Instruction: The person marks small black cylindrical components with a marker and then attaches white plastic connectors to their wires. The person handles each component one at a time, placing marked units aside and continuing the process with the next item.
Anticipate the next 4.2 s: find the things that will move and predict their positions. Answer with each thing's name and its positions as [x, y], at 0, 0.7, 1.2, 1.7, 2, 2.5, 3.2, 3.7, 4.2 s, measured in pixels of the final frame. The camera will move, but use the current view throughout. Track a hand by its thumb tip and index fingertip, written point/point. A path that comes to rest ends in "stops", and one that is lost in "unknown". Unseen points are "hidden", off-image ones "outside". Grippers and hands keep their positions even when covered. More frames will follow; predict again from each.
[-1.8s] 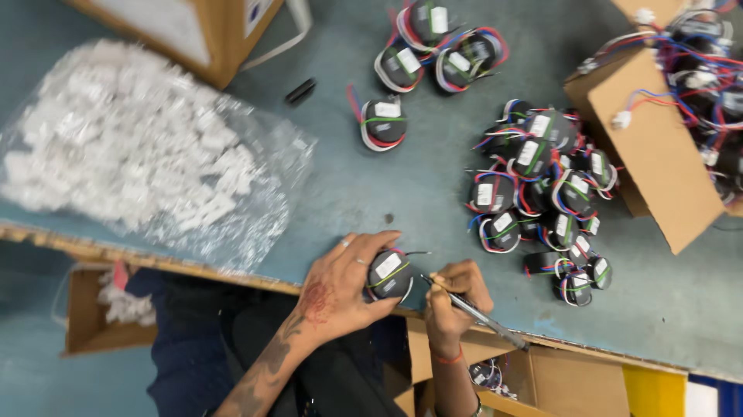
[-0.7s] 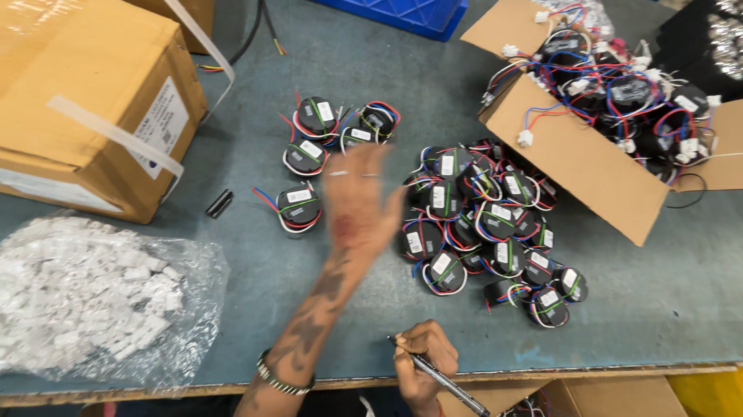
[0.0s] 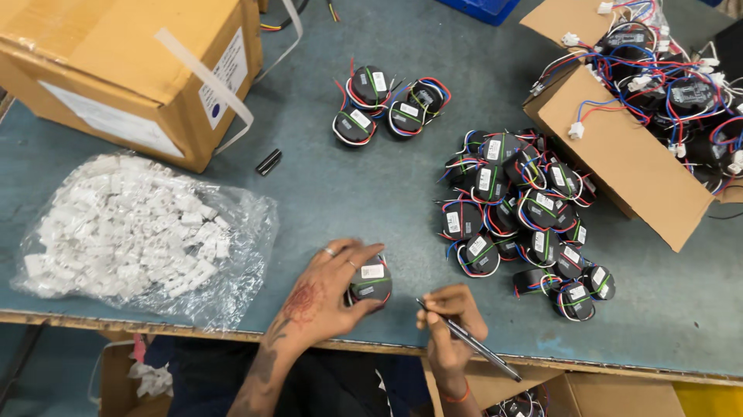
black marker pen: [469, 339] [435, 321] [435, 318] [436, 320] [436, 319] [435, 315] [433, 312] [442, 317] [473, 351]
black cylindrical component with wires: [370, 280] [357, 297] [354, 296] [355, 297] [354, 297] [355, 297] [357, 297] [359, 297] [400, 197]
left hand: [382, 308]/[383, 242] [378, 324]/[362, 253] [378, 327]/[365, 252] [378, 328]/[367, 253] [377, 325]/[365, 253] [378, 324]/[365, 253] [380, 327]/[366, 255] [378, 325]/[365, 253] [408, 216]/[392, 164]
right hand: [433, 310]/[431, 309] [384, 304]/[390, 304] [382, 303]/[390, 304] [385, 303]/[390, 303] [386, 303]/[392, 303] [386, 298]/[394, 298] [386, 293]/[392, 294] [398, 297]/[402, 301] [439, 309]/[445, 313]

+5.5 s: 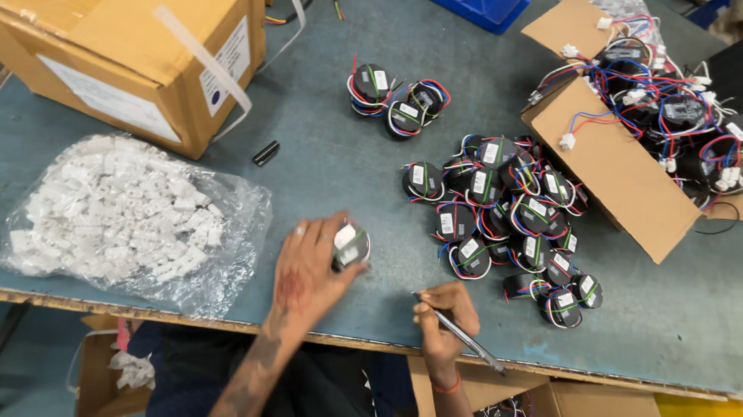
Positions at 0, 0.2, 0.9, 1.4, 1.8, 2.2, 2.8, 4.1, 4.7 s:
black marker pen: [460, 334] [417, 325] [420, 318] [416, 320] [418, 322] [420, 322] [422, 317] [426, 311] [469, 333]
black cylindrical component with wires: [349, 246] [344, 276] [346, 299] [348, 298] [349, 298] [348, 298] [348, 298] [350, 298] [366, 259]
left hand: [365, 268]/[345, 211] [359, 311]/[332, 233] [376, 326]/[350, 249] [372, 321]/[351, 253] [371, 322]/[352, 256] [374, 322]/[352, 257] [374, 323]/[353, 256] [377, 319]/[356, 256] [381, 285]/[363, 219]
right hand: [424, 300]/[426, 300] [380, 298]/[380, 294] [374, 294]/[374, 295] [369, 303]/[373, 302] [371, 303]/[375, 303] [372, 303]/[377, 303] [374, 301]/[381, 300] [382, 294]/[384, 292] [437, 300]/[439, 306]

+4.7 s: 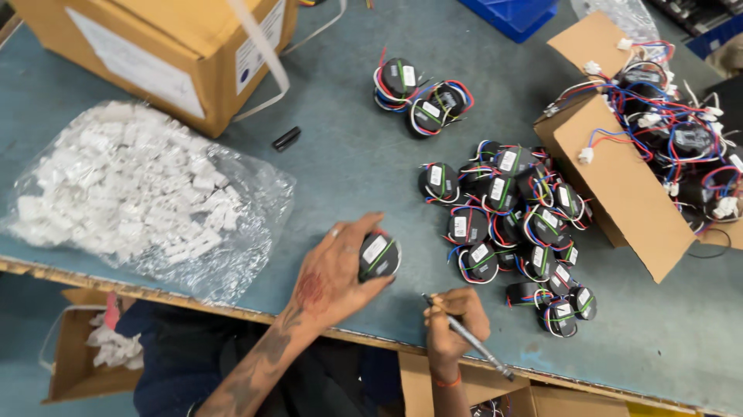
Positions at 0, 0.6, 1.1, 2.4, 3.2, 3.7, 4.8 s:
black marker pen: [468, 336] [454, 326] [456, 327] [465, 328] [465, 328] [464, 325] [465, 350]
black cylindrical component with wires: [378, 256] [397, 297] [397, 299] [398, 298] [400, 298] [400, 298] [466, 175]
left hand: [387, 282]/[377, 215] [398, 324]/[404, 251] [398, 331]/[405, 253] [405, 329]/[412, 251] [406, 330]/[412, 250] [405, 329]/[412, 251] [455, 201]/[457, 136]
right hand: [438, 301]/[440, 307] [415, 299]/[415, 302] [414, 301]/[416, 300] [423, 301]/[427, 300] [423, 300]/[426, 300] [423, 296]/[427, 298] [441, 306]/[446, 309]

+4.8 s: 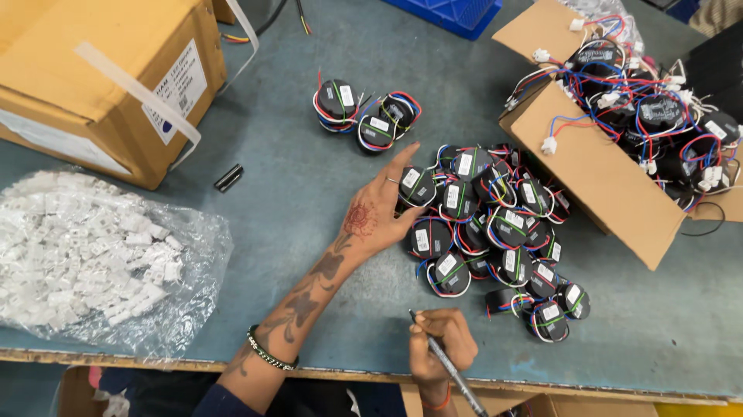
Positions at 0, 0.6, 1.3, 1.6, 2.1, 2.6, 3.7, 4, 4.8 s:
black marker pen: [449, 366] [429, 356] [452, 352] [416, 336] [400, 319] [402, 323] [412, 324] [411, 323] [415, 319]
black cylindrical component with wires: [337, 98] [336, 129] [323, 291] [327, 299] [321, 312] [324, 312] [329, 312] stops
left hand: [421, 211]/[410, 146] [347, 140]/[325, 91] [339, 326]/[327, 254] [353, 329]/[331, 254] [345, 332]/[338, 255] [344, 336]/[342, 254] stops
right hand: [421, 322]/[425, 324] [411, 327]/[413, 322] [424, 312]/[427, 315] [376, 312]/[378, 307] [353, 312]/[356, 310] [355, 312]/[360, 312] [364, 310]/[369, 310] [363, 309]/[368, 308] [367, 303]/[372, 302]

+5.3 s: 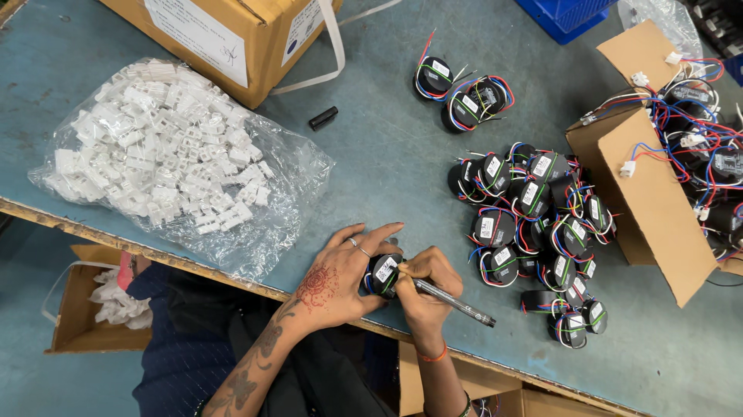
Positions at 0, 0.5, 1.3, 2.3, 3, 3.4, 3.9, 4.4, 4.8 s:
black marker pen: [448, 299] [471, 346] [428, 329] [454, 312] [433, 294] [437, 296] stops
black cylindrical component with wires: [385, 273] [434, 231] [515, 173] stops
black cylindrical component with wires: [464, 110] [464, 110] [439, 102] [385, 244] [378, 274] stops
left hand: [382, 298]/[401, 223] [427, 261]/[438, 189] [454, 125]/[462, 84] [390, 278]/[406, 202] [384, 297]/[390, 246] [388, 297]/[394, 240] stops
right hand: [404, 275]/[409, 276] [453, 298]/[459, 304] [417, 301]/[423, 296] [421, 281]/[420, 283] [383, 274]/[389, 275] [389, 276]/[396, 278] [391, 276]/[399, 278] stops

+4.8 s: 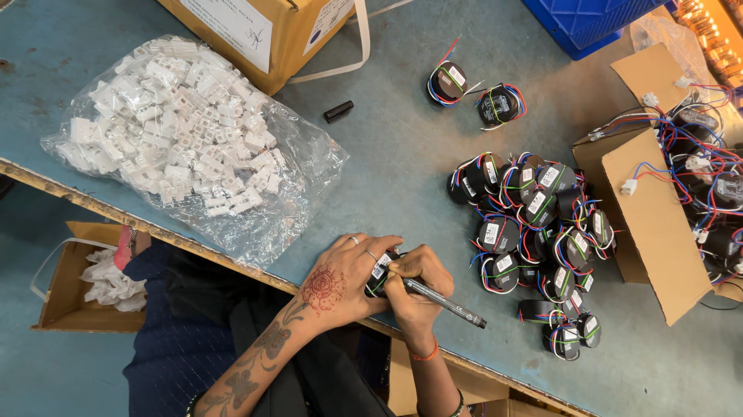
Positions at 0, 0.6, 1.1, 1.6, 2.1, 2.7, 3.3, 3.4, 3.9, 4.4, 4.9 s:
black marker pen: [439, 299] [439, 297] [446, 299] [482, 351] [444, 336] [438, 330] [456, 337] [458, 340] [432, 287] [439, 291] [443, 293]
black cylindrical component with wires: [382, 272] [382, 273] [382, 271] [398, 264] [467, 225] stops
black cylindrical component with wires: [448, 81] [448, 81] [448, 81] [448, 81] [448, 81] [402, 156] [352, 237] [354, 237] [371, 264] [379, 269] [380, 269]
left hand: [388, 299]/[397, 239] [391, 300]/[398, 239] [392, 301]/[398, 237] [391, 289]/[411, 225] [468, 149]/[483, 88] [385, 195]/[400, 141] [341, 267]/[362, 196] [347, 274]/[362, 187] [374, 290]/[393, 214] [375, 296]/[408, 218] [378, 298]/[410, 216]
right hand: [393, 272]/[400, 274] [396, 269]/[404, 272] [401, 273]/[408, 277] [462, 302]/[469, 314] [434, 301]/[439, 302] [427, 299]/[432, 297] [439, 298]/[444, 296] [432, 294]/[439, 295] [382, 268]/[386, 268] [389, 275]/[395, 274] [395, 272]/[402, 276]

